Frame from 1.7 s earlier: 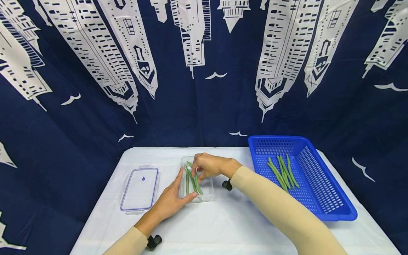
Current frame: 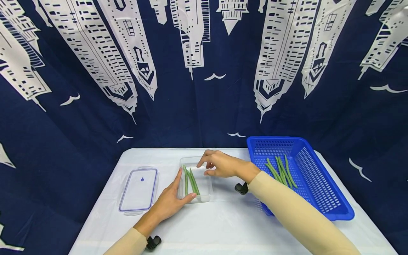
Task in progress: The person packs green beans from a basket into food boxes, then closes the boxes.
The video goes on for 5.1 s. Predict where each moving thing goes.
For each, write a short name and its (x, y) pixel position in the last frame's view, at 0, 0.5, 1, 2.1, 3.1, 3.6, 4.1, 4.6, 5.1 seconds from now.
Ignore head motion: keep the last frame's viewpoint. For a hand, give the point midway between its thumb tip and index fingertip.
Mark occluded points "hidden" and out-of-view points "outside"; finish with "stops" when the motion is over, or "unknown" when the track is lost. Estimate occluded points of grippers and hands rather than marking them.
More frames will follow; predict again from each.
right hand: (206, 172) (229, 160) (260, 155) (274, 172) (274, 175) (271, 174) (271, 173) (270, 168) (269, 164)

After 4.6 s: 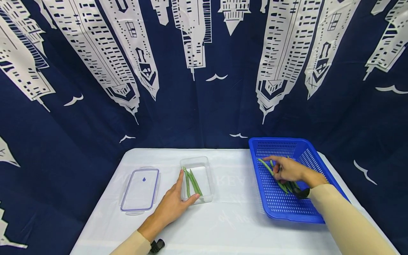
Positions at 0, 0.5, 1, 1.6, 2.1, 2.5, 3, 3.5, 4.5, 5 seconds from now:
green bean: (273, 174) (273, 171) (270, 165) (257, 161) (245, 162) (235, 165) (225, 168) (216, 170) (198, 172) (195, 176)
right hand: (272, 170) (271, 165) (268, 160) (257, 158) (245, 158) (235, 161) (226, 164) (216, 166) (198, 169) (196, 171)

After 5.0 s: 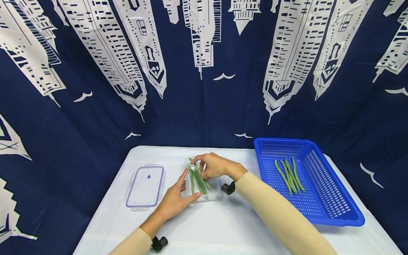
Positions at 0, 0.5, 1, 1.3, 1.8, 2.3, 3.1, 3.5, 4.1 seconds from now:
right hand: (201, 170) (202, 174) (203, 171) (206, 171) (212, 168) (225, 166) (255, 159) (270, 159) (280, 168)

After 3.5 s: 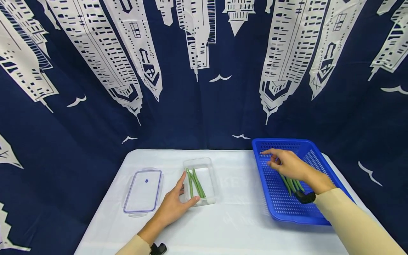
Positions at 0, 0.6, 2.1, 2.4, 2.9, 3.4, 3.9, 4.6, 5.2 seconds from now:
green bean: (282, 178) (282, 178) (282, 179) (282, 178) (282, 176) (282, 174) (282, 171) (277, 168) (269, 167)
right hand: (268, 159) (279, 168) (279, 171) (279, 171) (279, 169) (279, 166) (279, 163) (272, 159) (266, 158)

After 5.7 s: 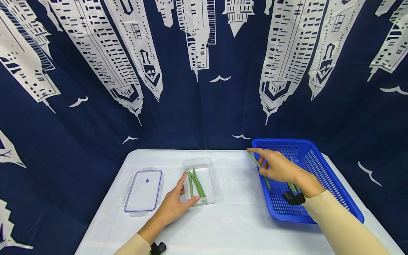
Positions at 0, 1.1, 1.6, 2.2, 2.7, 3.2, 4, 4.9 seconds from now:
green bean: (261, 169) (243, 168) (229, 169) (215, 171) (206, 174) (201, 178) (203, 182) (203, 182)
right hand: (257, 160) (239, 159) (226, 161) (213, 163) (204, 166) (201, 170) (201, 172) (217, 169)

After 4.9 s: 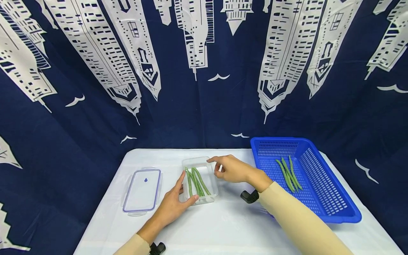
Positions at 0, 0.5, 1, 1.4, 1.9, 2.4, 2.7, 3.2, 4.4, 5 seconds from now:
green bean: (293, 172) (293, 172) (293, 172) (293, 172) (293, 172) (292, 173) (291, 173) (291, 172) (281, 169) (276, 168)
right hand: (216, 168) (235, 161) (258, 158) (276, 160) (289, 165) (290, 167) (290, 167) (290, 165) (279, 159) (272, 158)

